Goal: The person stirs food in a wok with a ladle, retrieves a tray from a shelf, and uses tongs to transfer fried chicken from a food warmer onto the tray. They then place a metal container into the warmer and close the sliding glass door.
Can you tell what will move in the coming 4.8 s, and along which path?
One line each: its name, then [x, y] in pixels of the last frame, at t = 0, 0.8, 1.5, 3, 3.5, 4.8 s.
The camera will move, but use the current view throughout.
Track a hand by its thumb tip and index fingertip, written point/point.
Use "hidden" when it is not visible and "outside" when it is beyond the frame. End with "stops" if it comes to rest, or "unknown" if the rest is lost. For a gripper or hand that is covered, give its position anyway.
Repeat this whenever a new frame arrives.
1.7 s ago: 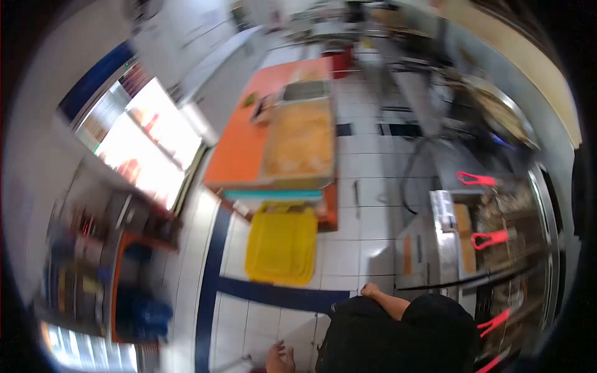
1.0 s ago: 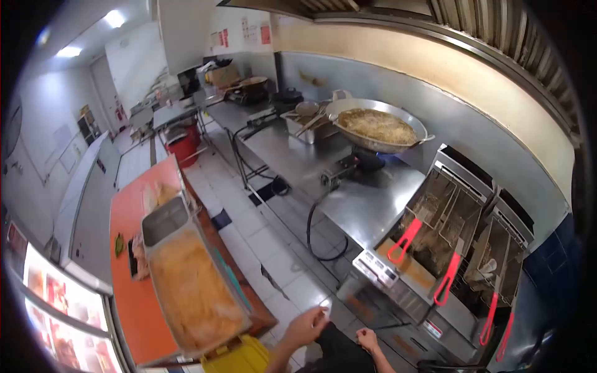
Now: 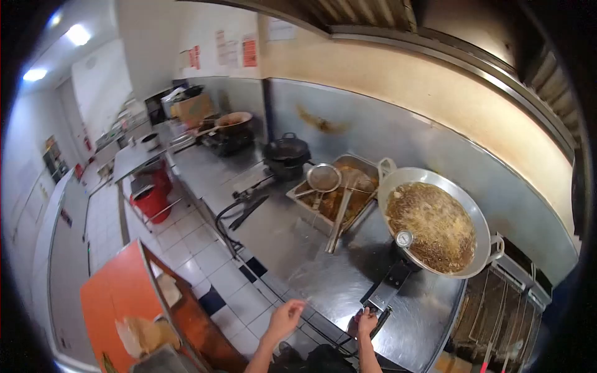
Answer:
round mesh skimmer ladle: [321, 186] [321, 186] [431, 221] [402, 198] [399, 196] [439, 205]
left hand: [301, 307]/[302, 303] [308, 204]/[316, 214] [397, 199]/[394, 194] [370, 188]/[376, 181] [380, 183]/[383, 177] [425, 194]/[432, 186]

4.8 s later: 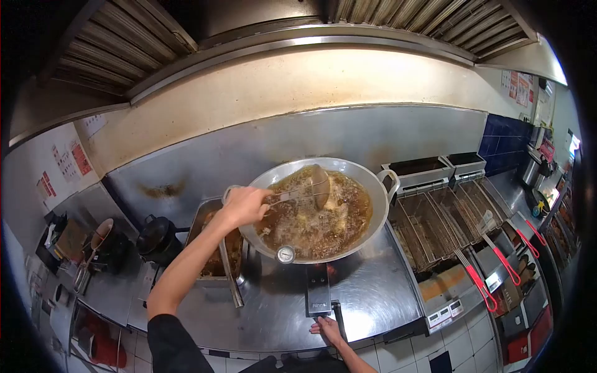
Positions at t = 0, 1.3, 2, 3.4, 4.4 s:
round mesh skimmer ladle: [303, 192] [285, 181] [292, 185] [255, 233] [142, 262]
left hand: [266, 208]/[270, 194] [250, 199]/[254, 189] [265, 204]/[266, 193] [240, 293]/[239, 283] [155, 333]/[163, 337]
right hand: [320, 317]/[317, 321] [320, 318]/[317, 322] [320, 318]/[317, 322] [315, 324]/[312, 328] [164, 348]/[169, 352]

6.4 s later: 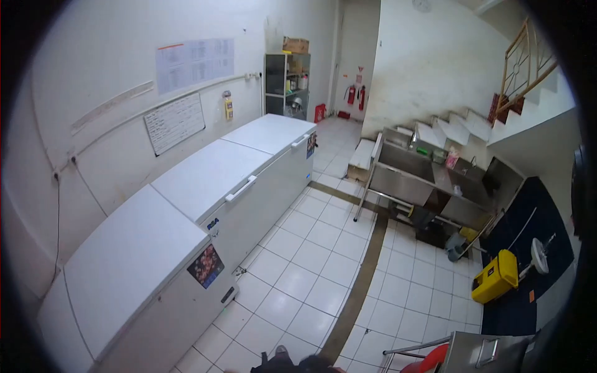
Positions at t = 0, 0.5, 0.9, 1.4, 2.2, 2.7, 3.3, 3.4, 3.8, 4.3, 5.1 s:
left hand: [241, 356]/[240, 357] [287, 213]/[288, 215] [275, 223]/[276, 225] [314, 134]/[313, 138] [318, 118]/[318, 120] [315, 134]/[313, 137] [321, 126]/[321, 128] [320, 125]/[321, 128] [317, 123]/[318, 126] [315, 126]/[315, 129] [292, 148]/[291, 150]
right hand: [331, 361]/[332, 363] [341, 274]/[341, 280] [343, 184]/[342, 185] [344, 178]/[343, 180] [319, 84]/[317, 84] [317, 77]/[315, 77] [323, 75]/[320, 75] [323, 75]/[320, 75] [334, 124]/[333, 126] [338, 127]/[338, 128] [309, 135]/[308, 132]

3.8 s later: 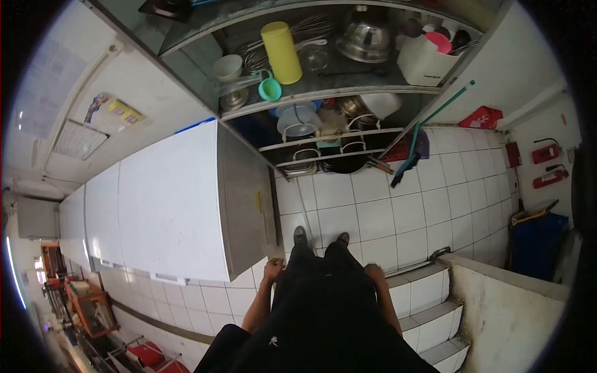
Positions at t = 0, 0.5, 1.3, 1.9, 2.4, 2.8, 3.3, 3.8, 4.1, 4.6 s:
empty stainless steel tray: hidden hidden hidden [321, 172] [329, 186] [330, 197] [316, 206] [325, 217] [335, 237] [268, 276]
left hand: [283, 259]/[282, 260] [289, 247]/[288, 247] [322, 167]/[320, 166] [323, 169]/[316, 165] [323, 192]/[319, 191] [314, 215]/[307, 214] [299, 227]/[291, 225] [302, 242]/[293, 239] [295, 271]/[292, 268] [228, 310]/[225, 300]
right hand: [363, 269]/[366, 265] [365, 279]/[367, 279] [378, 172]/[382, 165] [376, 178]/[377, 177] [369, 196]/[370, 196] [373, 187]/[374, 185] [374, 175]/[376, 172] [392, 196]/[405, 195] [394, 245]/[386, 246] [327, 262]/[333, 240]

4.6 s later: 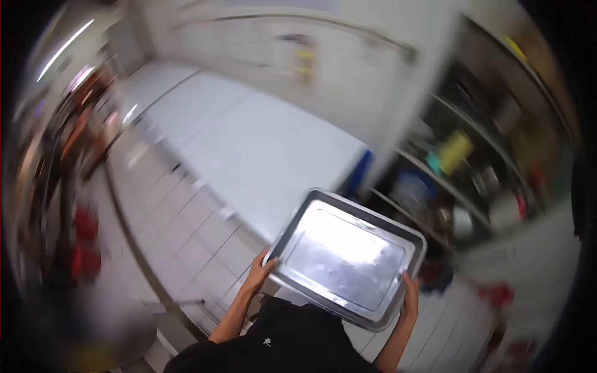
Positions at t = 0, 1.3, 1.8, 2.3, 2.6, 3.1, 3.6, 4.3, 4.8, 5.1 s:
empty stainless steel tray: [345, 258] hidden hidden hidden [83, 158] [101, 123] [100, 104] [104, 91] [100, 91] [95, 95]

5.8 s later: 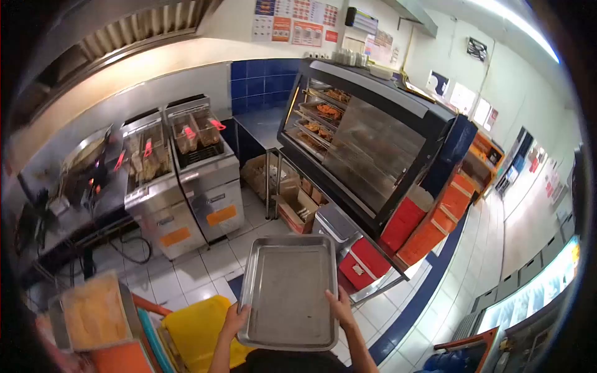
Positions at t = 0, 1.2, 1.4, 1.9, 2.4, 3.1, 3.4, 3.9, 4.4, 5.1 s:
empty stainless steel tray: [289, 292] [316, 178] [311, 184] [295, 183] [298, 185] [296, 192] [298, 189] [296, 185] [296, 183] [293, 178]
metal tongs with red grip: hidden [330, 114] [329, 109] [283, 102] [310, 135] [307, 131] [303, 133] [290, 109] [291, 112] [300, 117]
steel tray of fried chicken pieces: [315, 131] [315, 131] [315, 131] [315, 131] [315, 131] [316, 124] [310, 121] [309, 119] [309, 119] [315, 122]
left hand: [250, 306]/[249, 303] [319, 112]/[321, 109] [319, 108]/[322, 106] [279, 100]/[273, 104] [297, 125]/[300, 124] [296, 125]/[299, 124] [292, 128]/[296, 127] [280, 105]/[277, 105] [284, 113]/[278, 112] [298, 116]/[297, 122]
right hand: [327, 291]/[332, 284] [335, 179]/[337, 192] [322, 190]/[323, 201] [303, 193]/[304, 208] [302, 194]/[305, 209] [292, 201]/[296, 216] [296, 197]/[298, 212] [299, 194]/[302, 207] [300, 194]/[303, 205] [299, 190]/[302, 200]

